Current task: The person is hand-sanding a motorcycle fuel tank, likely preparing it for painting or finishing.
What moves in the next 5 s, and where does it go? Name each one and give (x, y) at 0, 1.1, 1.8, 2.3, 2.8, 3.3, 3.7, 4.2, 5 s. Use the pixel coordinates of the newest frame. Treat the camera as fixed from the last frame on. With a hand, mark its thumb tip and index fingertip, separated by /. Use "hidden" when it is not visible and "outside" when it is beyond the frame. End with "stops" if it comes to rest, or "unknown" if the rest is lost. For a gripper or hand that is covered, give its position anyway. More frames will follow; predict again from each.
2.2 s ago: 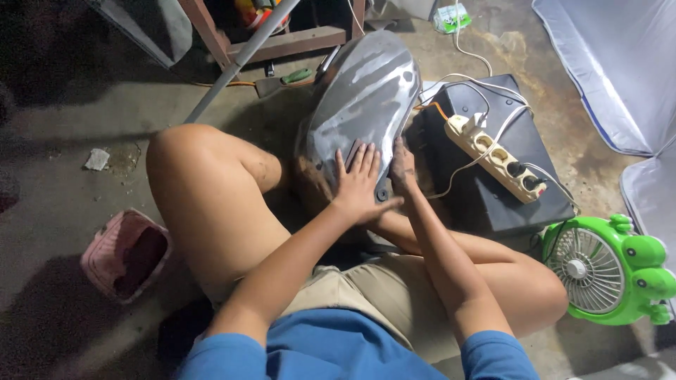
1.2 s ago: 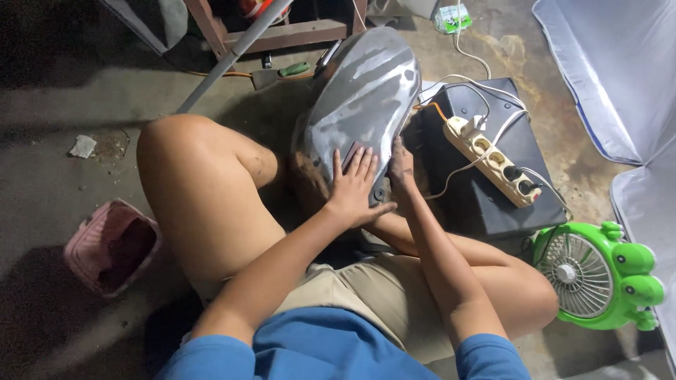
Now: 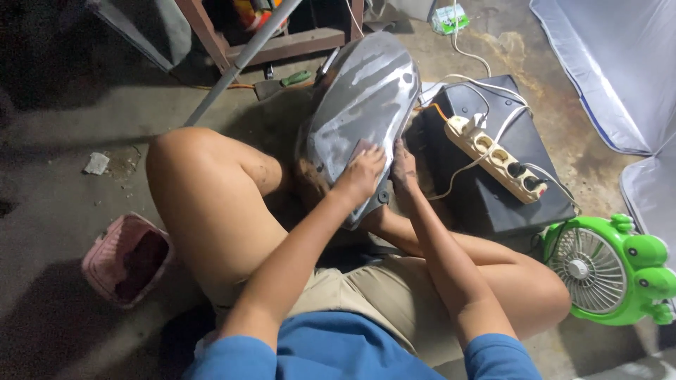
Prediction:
small sandpaper piece: (367, 152) (356, 166) (350, 153) (355, 163) (361, 163) (361, 166) (357, 165) (363, 160) (365, 164)
left hand: (380, 171)/(387, 157) (370, 186)/(378, 165) (364, 174)/(373, 155) (364, 185)/(374, 164) (373, 185)/(382, 165) (371, 184)/(381, 164) (367, 184)/(378, 165) (371, 178)/(381, 158) (372, 182)/(383, 163)

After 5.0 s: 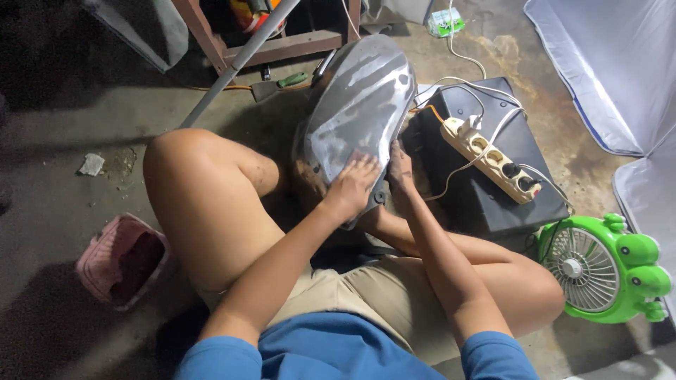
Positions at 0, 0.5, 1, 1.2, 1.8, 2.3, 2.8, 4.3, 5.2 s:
small sandpaper piece: (360, 163) (356, 149) (358, 144) (361, 163) (355, 137) (363, 135) (356, 133) (360, 164) (352, 167)
left hand: (368, 180)/(379, 162) (367, 173)/(376, 152) (370, 168)/(378, 149) (371, 183)/(380, 163) (367, 162)/(376, 143) (370, 158)/(380, 140) (368, 156)/(376, 137) (365, 186)/(378, 165) (385, 208)/(373, 169)

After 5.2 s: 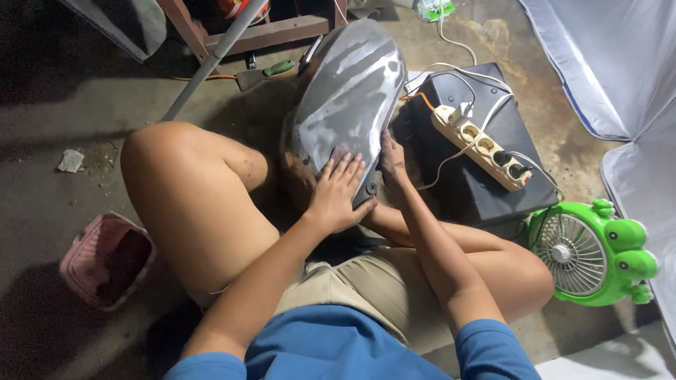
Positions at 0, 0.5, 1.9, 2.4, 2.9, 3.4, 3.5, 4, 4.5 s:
small sandpaper piece: (342, 160) (348, 158) (357, 165) (358, 155) (359, 163) (357, 157) (360, 144) stops
left hand: (377, 202)/(364, 162) (382, 196)/(369, 159) (362, 183)/(361, 158) (388, 193)/(369, 151) (386, 201)/(365, 153) (385, 198)/(365, 152) (390, 182)/(368, 141) stops

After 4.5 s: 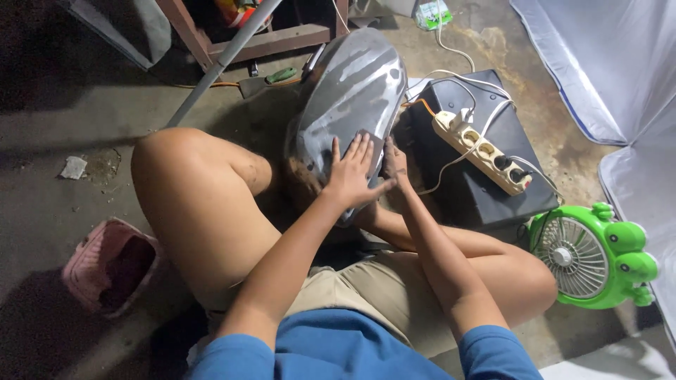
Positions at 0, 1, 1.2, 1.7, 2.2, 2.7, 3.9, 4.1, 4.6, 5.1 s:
small sandpaper piece: (364, 148) (363, 167) (364, 149) (365, 144) (363, 147) (354, 137) (325, 128) (349, 159) (343, 143) (344, 135)
left hand: (394, 187)/(371, 146) (391, 207)/(367, 161) (392, 188)/(369, 147) (397, 186)/(372, 143) (395, 184)/(370, 143) (389, 177)/(362, 136) (361, 166)/(333, 127) (382, 196)/(356, 153) (378, 180)/(351, 139) (382, 171)/(354, 136)

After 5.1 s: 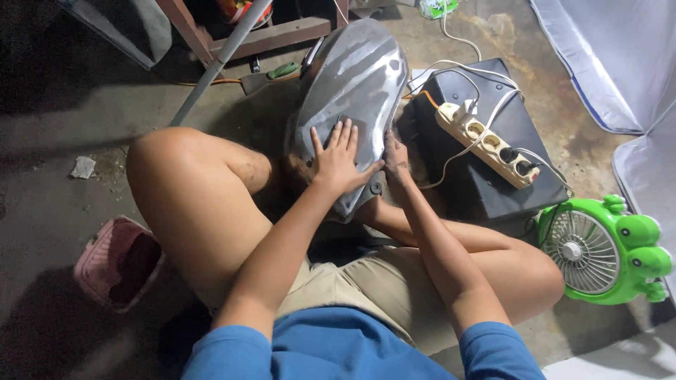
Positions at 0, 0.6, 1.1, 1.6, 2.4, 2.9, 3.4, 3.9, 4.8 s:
small sandpaper piece: (345, 132) (345, 131) (346, 140) (343, 132) (342, 131) (345, 127) (342, 132) (335, 133) (324, 149)
left hand: (383, 169)/(355, 132) (382, 168)/(353, 129) (385, 174)/(353, 136) (383, 165)/(353, 127) (384, 164)/(354, 126) (388, 165)/(357, 127) (382, 165)/(353, 127) (376, 168)/(345, 127) (370, 176)/(329, 137)
right hand: (392, 129)/(382, 142) (388, 130)/(378, 146) (382, 134)/(377, 148) (385, 138)/(378, 150) (383, 136)/(376, 155) (386, 137)/(379, 152) stops

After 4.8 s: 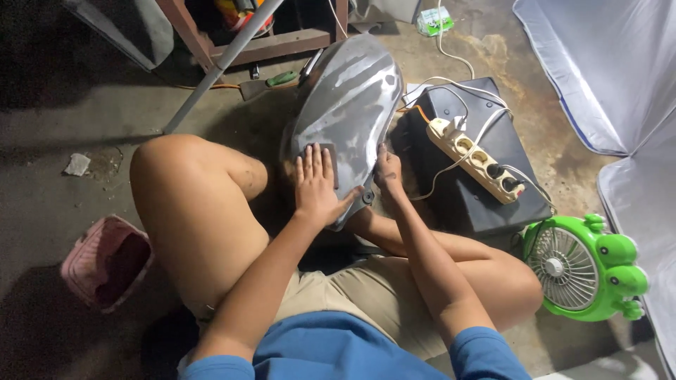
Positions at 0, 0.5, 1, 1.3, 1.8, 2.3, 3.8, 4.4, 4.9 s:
small sandpaper piece: (319, 160) (310, 145) (332, 173) (302, 151) (308, 171) (307, 162) (317, 168) (301, 152) (306, 153)
left hand: (363, 188)/(324, 149) (357, 174)/(316, 139) (374, 208)/(338, 163) (348, 177)/(308, 144) (354, 193)/(312, 158) (346, 181)/(310, 148) (359, 199)/(325, 158) (343, 170)/(317, 140) (348, 177)/(324, 144)

